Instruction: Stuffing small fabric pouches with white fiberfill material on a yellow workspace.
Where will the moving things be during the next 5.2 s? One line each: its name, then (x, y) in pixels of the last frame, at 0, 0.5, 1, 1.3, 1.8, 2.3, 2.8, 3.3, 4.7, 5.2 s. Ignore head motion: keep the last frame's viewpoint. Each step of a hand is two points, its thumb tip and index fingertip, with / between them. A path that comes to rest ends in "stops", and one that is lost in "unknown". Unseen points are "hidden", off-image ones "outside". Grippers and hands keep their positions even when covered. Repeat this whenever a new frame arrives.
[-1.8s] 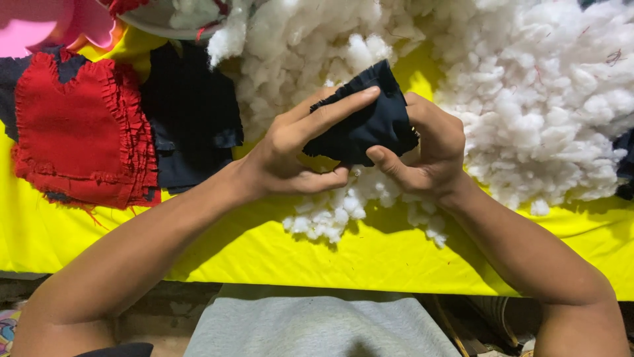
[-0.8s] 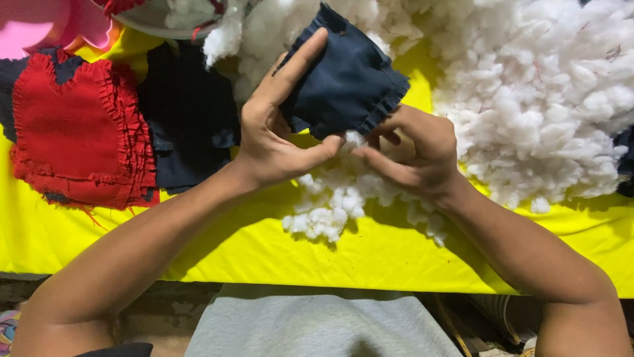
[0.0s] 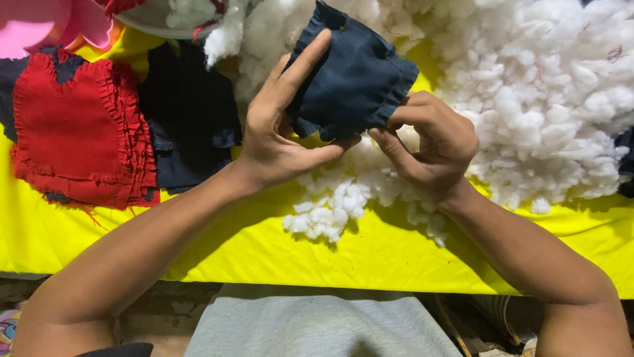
navy fabric pouch: (351, 77) (348, 77) (349, 77) (355, 92) (342, 112) (342, 117) (337, 100) (347, 122) (356, 127) (349, 116)
white fiberfill tuft: (365, 137) (376, 136) (410, 103) (447, 77) (402, 120) (381, 113) (371, 127) (380, 143) hidden hidden
left hand: (358, 129)/(321, 40) (351, 129)/(316, 34) (340, 133)/(325, 37) (357, 186)/(342, 57) (348, 131)/(348, 98) (346, 137)/(350, 106) (366, 131)/(354, 113) (361, 140)/(358, 141) (357, 135)/(341, 119) (354, 127)/(348, 88)
right hand: (373, 126)/(385, 119) (373, 129)/(382, 125) (405, 106)/(416, 103) (449, 90)/(458, 69) (400, 131)/(415, 120) (385, 120)/(390, 114) (374, 136)/(393, 114) (373, 135)/(390, 104) (388, 133)/(401, 129) (377, 151)/(351, 113)

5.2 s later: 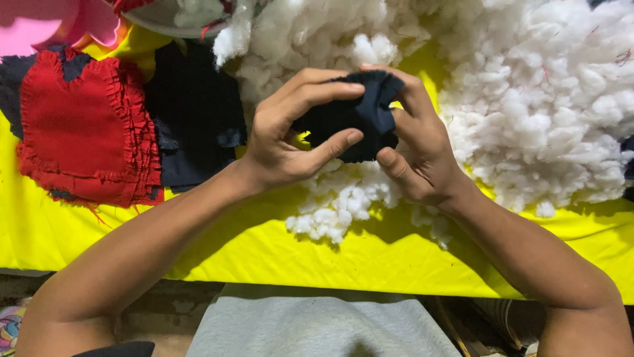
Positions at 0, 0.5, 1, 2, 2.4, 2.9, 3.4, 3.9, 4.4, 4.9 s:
navy fabric pouch: (355, 117) (323, 72) (322, 74) (334, 68) (340, 69) (338, 68) (345, 94) (347, 113) (361, 119) (366, 134)
white fiberfill tuft: hidden hidden hidden (362, 128) (361, 133) (368, 130) (425, 105) (392, 112) hidden hidden
left hand: (360, 129)/(355, 90) (314, 88)/(315, 70) (313, 99)/(322, 68) (349, 117)/(318, 59) (358, 123)/(318, 54) (356, 124)/(315, 52) (343, 115)/(330, 88) (352, 124)/(346, 107) (355, 134)/(359, 123) (359, 154)/(369, 132)
right hand: (382, 153)/(357, 114) (323, 188)/(336, 151) (333, 181)/(334, 167) (351, 133)/(368, 122) (357, 138)/(368, 133) (358, 144)/(375, 127) (434, 108)/(428, 92) (394, 117)/(396, 113) (384, 125)/(398, 122) (382, 129)/(387, 116)

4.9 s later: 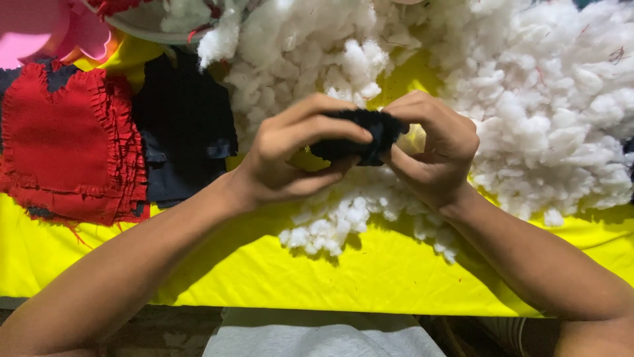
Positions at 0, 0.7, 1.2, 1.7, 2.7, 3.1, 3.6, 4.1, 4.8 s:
navy fabric pouch: (361, 137) (345, 120) (342, 117) (342, 120) (315, 77) (306, 52) stops
white fiberfill tuft: hidden hidden hidden hidden hidden (345, 129) (361, 119) (361, 129) (358, 129)
left hand: (354, 158)/(364, 133) (354, 137)/(348, 101) (352, 141)/(340, 87) (358, 146)/(348, 80) (307, 107)/(319, 79) (333, 121)/(298, 44) (351, 126)/(304, 49) (349, 121)/(297, 52) (347, 129)/(304, 52)
right hand: (377, 132)/(382, 119) (366, 161)/(352, 133) (367, 151)/(368, 108) (369, 156)/(366, 118) (359, 118)/(364, 114) (348, 132)/(352, 120) (357, 127)/(363, 116) (352, 135)/(361, 123) (366, 140)/(374, 114)

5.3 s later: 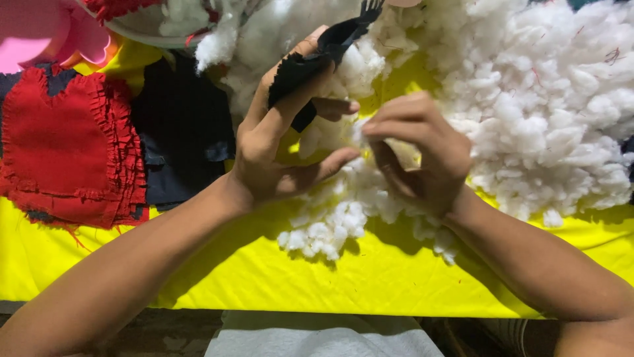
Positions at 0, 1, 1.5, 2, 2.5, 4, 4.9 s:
navy fabric pouch: (317, 60) (329, 77) (349, 114) (346, 118) (346, 118) (345, 122) (347, 103)
white fiberfill tuft: (361, 133) (465, 120) (408, 124) (394, 118) (395, 124) hidden hidden
left hand: (360, 151)/(325, 70) (340, 125)/(344, 82) (347, 153)/(348, 141) (348, 152)/(326, 159) (349, 153)/(329, 155) (348, 156)/(360, 142) (342, 129)/(331, 140)
right hand: (370, 139)/(371, 135) (473, 130)/(482, 120) (418, 131)/(423, 126) (400, 119)/(404, 117) (408, 124)/(400, 118) (397, 140)/(384, 128) (370, 146)/(387, 131)

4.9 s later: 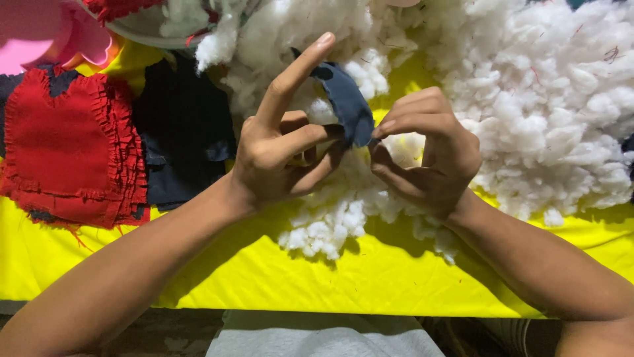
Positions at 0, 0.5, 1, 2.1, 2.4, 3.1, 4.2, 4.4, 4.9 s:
navy fabric pouch: (346, 102) (334, 112) (340, 120) (339, 135) (341, 139) (366, 132) (377, 143) (373, 147) (352, 146)
left hand: (341, 128)/(330, 139) (349, 142)/(342, 144) (352, 145)/(351, 139) (353, 165)/(338, 169) (359, 177)/(354, 140) (335, 135)/(315, 136) (349, 161)/(314, 164) (355, 176)/(328, 154) (345, 147)/(337, 128)
right hand: (369, 145)/(386, 130) (363, 150)/(373, 124) (372, 137)/(382, 127) (369, 135)/(370, 121) (368, 142)/(366, 121) (374, 169)/(387, 128) (378, 173)/(388, 123) (387, 174)/(390, 126) (370, 165)/(368, 130)

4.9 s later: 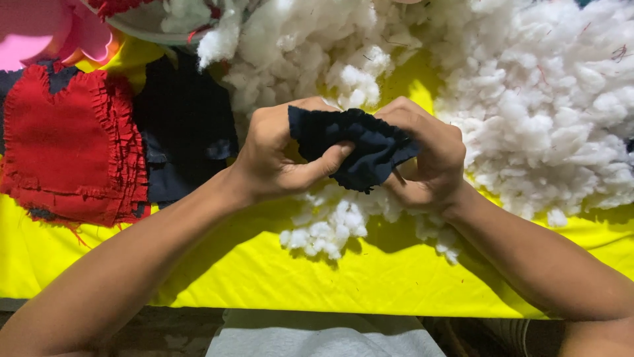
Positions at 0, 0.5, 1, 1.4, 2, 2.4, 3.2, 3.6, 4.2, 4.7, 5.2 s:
navy fabric pouch: (357, 145) (363, 161) (356, 147) (324, 121) (314, 91) (320, 125) (319, 104) (320, 104) (329, 116) (330, 120) (342, 135)
white fiberfill tuft: hidden hidden hidden hidden hidden (356, 107) (397, 105) (426, 122) (381, 119) (375, 126) hidden
left hand: (349, 146)/(341, 126) (354, 154)/(334, 154) (345, 135)/(329, 143) (322, 108)/(311, 111) (320, 90)/(298, 62) (314, 118)/(328, 90) (316, 97)/(307, 70) (317, 99)/(311, 75) (330, 116)/(319, 90) (333, 121)/(322, 94) (350, 148)/(350, 110)
right hand: (374, 165)/(372, 129) (379, 156)/(377, 146) (382, 137)/(382, 123) (384, 136)/(389, 119) (358, 121)/(362, 101) (363, 124)/(364, 109) (407, 119)/(401, 97) (425, 129)/(439, 122) (381, 119)/(393, 117) (381, 125)/(382, 117) (374, 137)/(394, 119)

